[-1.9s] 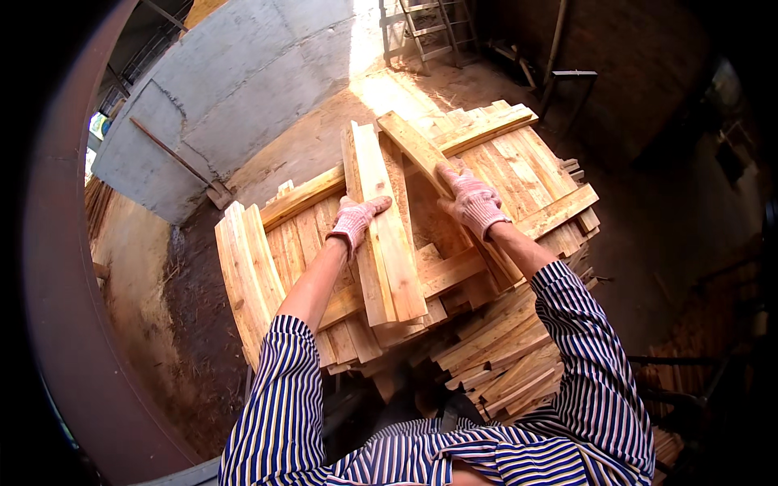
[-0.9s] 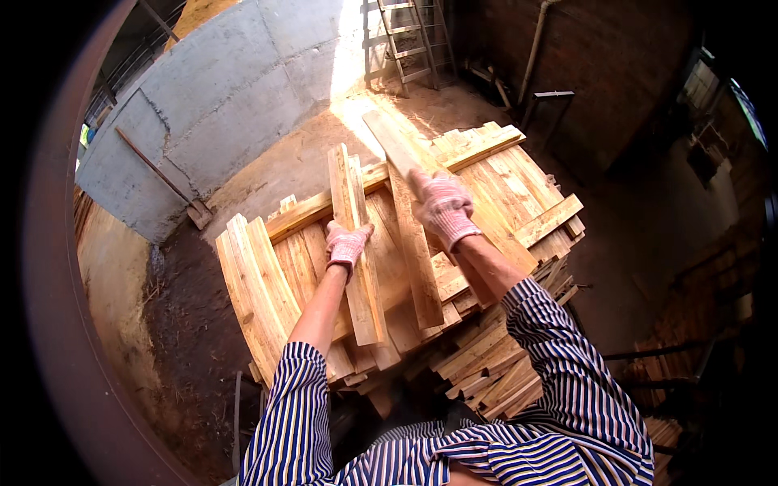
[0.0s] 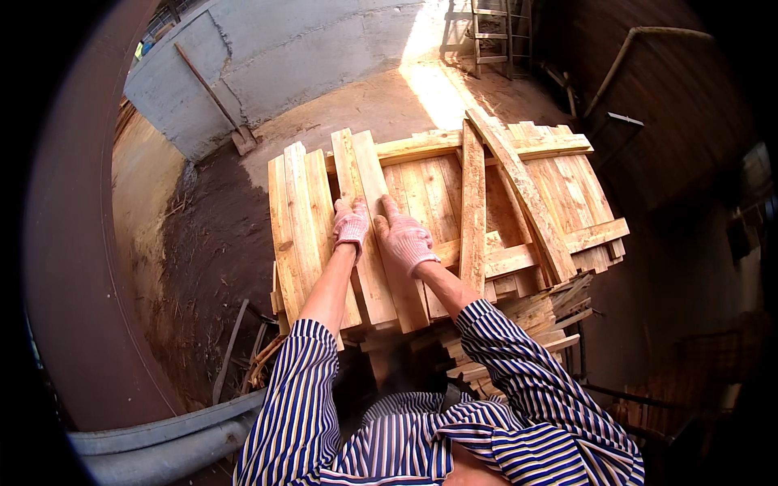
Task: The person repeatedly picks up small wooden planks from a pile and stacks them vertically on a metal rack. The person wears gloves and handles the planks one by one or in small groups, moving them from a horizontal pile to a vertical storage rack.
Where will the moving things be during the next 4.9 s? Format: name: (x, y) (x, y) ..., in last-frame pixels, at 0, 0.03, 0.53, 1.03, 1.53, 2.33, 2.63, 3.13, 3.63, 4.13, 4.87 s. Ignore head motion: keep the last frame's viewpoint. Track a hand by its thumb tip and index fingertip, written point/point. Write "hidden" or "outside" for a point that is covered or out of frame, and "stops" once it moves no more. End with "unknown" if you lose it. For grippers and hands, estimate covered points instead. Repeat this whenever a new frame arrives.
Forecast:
narrow brown wooden plank: (473, 209) (473, 209) (435, 206) (332, 237) (331, 241) (315, 242) stops
pale knotty wooden plank: (362, 228) (365, 226) (367, 225) (366, 215) (359, 228) (339, 236) stops
pinkish wooden plank: (389, 228) (392, 226) (388, 221) (388, 221) (388, 221) (362, 239) stops
left hand: (364, 193)/(343, 199) (362, 195)/(341, 201) (369, 196)/(345, 195) (294, 220)/(282, 213) (292, 223)/(280, 218) (278, 225)/(281, 219) (259, 283)/(284, 285) (264, 277)/(286, 282) (232, 253)/(248, 257) (279, 204)/(280, 213) (276, 208)/(275, 213)
right hand: (388, 216)/(401, 191) (389, 215)/(401, 191) (410, 201)/(437, 162) (314, 240)/(333, 211) (333, 213)/(347, 192) (359, 215)/(378, 216) (463, 220)/(483, 205) (450, 238)/(466, 224) (420, 303)/(416, 302) (297, 355)/(285, 344) (500, 200)/(511, 171)

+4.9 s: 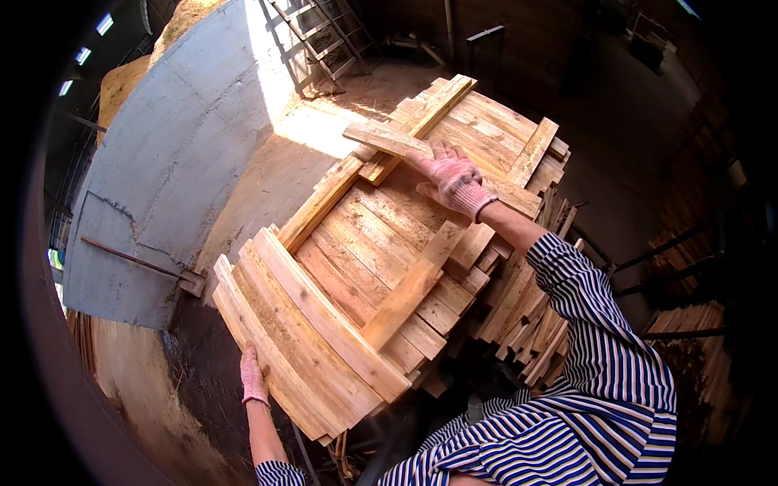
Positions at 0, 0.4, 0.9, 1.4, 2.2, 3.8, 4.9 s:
wide yellowish wooden plank: (444, 166) (443, 162) (330, 291) (333, 307) hidden hidden hidden
bunch of knotty wooden planks: hidden hidden hidden (527, 283) (541, 259) (565, 284) (434, 231)
left hand: (248, 342)/(252, 345) (249, 344)/(255, 347) (248, 340)/(253, 342) (326, 438)/(323, 431) (518, 332)/(500, 319) (543, 340)/(521, 323) (350, 235)/(368, 239)
right hand: (419, 194)/(409, 162) (439, 181)/(426, 156) (324, 294)/(318, 271) (432, 414)/(437, 410) (507, 288)/(514, 294) (546, 335)/(526, 334) (473, 146)/(479, 112)

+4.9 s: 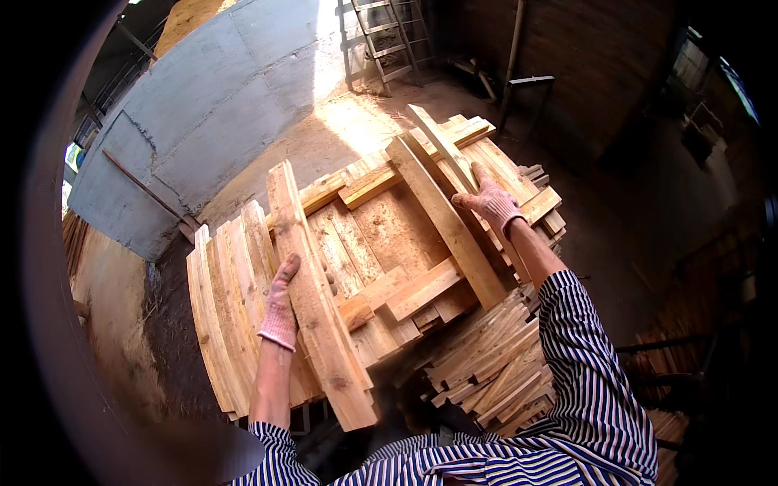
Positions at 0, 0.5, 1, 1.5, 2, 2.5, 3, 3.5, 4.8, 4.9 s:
bunch of knotty wooden planks: (314, 295) (262, 324) (260, 324) (272, 300) (309, 284) stops
tan wooden plank: (447, 221) (447, 220) (446, 211) (446, 211) (446, 211) (442, 216) (347, 269) (328, 286) stops
narrow tan wooden plank: hidden hidden (311, 277) (357, 255) (386, 223) (437, 213) (369, 261) (354, 268) (283, 279) (283, 279)
left hand: (295, 255)/(315, 262) (240, 292)/(267, 293) (225, 291)/(252, 279) (255, 267)/(278, 265) (314, 253)/(296, 234) (222, 284)/(192, 281) (206, 329)/(213, 335) (203, 331)/(210, 338) (353, 411)/(355, 416) (369, 405)/(370, 409)
right hand: (456, 199)/(478, 164) (440, 235)/(442, 201) (280, 287)/(293, 272) (320, 273)/(324, 236) (364, 247)/(365, 203) (441, 229)/(440, 196) (343, 243)/(365, 242) (304, 293)/(344, 247) (505, 353)/(508, 357) (501, 356)/(506, 361)

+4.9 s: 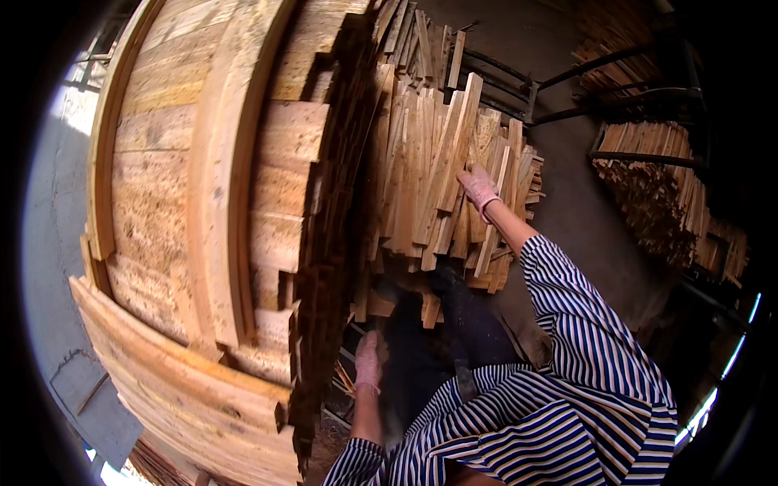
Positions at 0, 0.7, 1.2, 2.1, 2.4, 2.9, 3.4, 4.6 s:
bunch of pale wooden planks: (439, 164) (454, 149) (478, 178) (116, 304) (139, 301) (153, 303) stops
thick pale wooden plank: (459, 142) (481, 148) (474, 191) (157, 325) (191, 373) (138, 242) (146, 273) (146, 273)
left hand: (371, 334)/(377, 333) (431, 235)/(407, 211) (487, 271)/(455, 247) (93, 328)/(119, 273) (122, 386)/(139, 333) (147, 277)/(116, 273) (357, 373)/(344, 362) (411, 233)/(414, 234)
right hand: (455, 168)/(467, 167) (465, 200)/(495, 190) (474, 226)/(463, 221) (171, 338)/(119, 228) (145, 319)/(124, 272) (118, 255)/(107, 224) (244, 95)/(246, 117) (410, 182)/(435, 149)

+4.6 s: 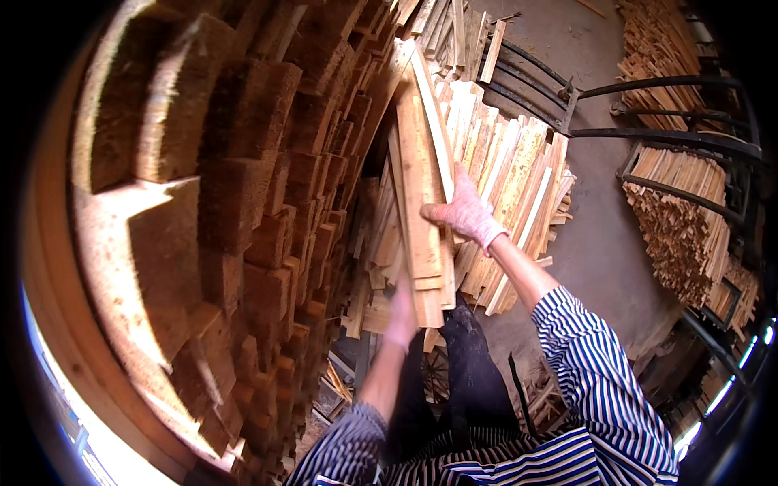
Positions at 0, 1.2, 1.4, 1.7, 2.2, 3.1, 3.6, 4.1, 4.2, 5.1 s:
bunch of wide wooden planks: (423, 188) (484, 251) (655, 127) hidden hidden (141, 386) (136, 370) (114, 304) (109, 301) (87, 194)
left hand: (414, 274)/(418, 269) (500, 449)/(458, 377) outside unknown
right hand: (418, 211)/(457, 165) (521, 341)/(520, 288) outside/(631, 390) unknown

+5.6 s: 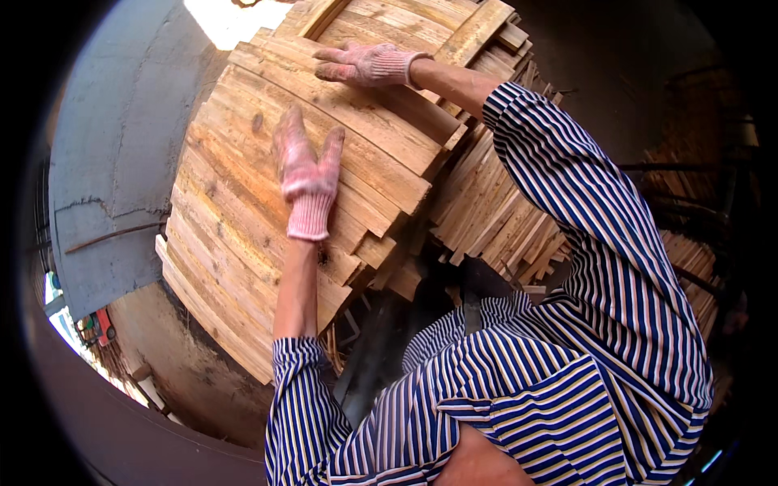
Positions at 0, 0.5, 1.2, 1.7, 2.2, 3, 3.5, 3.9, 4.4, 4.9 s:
bunch of wide wooden planks: (340, 109) (343, 91) (343, 91) (343, 91) (343, 91) (343, 91) hidden hidden hidden hidden
bunch of narrow wooden planks: hidden (518, 212) (516, 226) (501, 206) (502, 209) (559, 185) (204, 26) (269, 111) (342, 122) (341, 104)
left hand: (367, 127)/(327, 97) (444, 254)/(436, 256) (429, 231)/(438, 244) (469, 255)/(471, 266) (476, 228)/(471, 228) (527, 283)/(508, 227) (211, 69)/(174, 13) (171, 113)/(172, 66) (269, 86)/(299, 81) (275, 96)/(319, 82)
right hand: (347, 66)/(339, 42) (518, 213)/(523, 213) (500, 235)/(512, 241) (492, 234)/(504, 237) (486, 231)/(487, 227) (521, 266)/(525, 236) (291, 184)/(297, 2) (283, 70)/outside (335, 72)/(342, 36) (362, 32)/outside

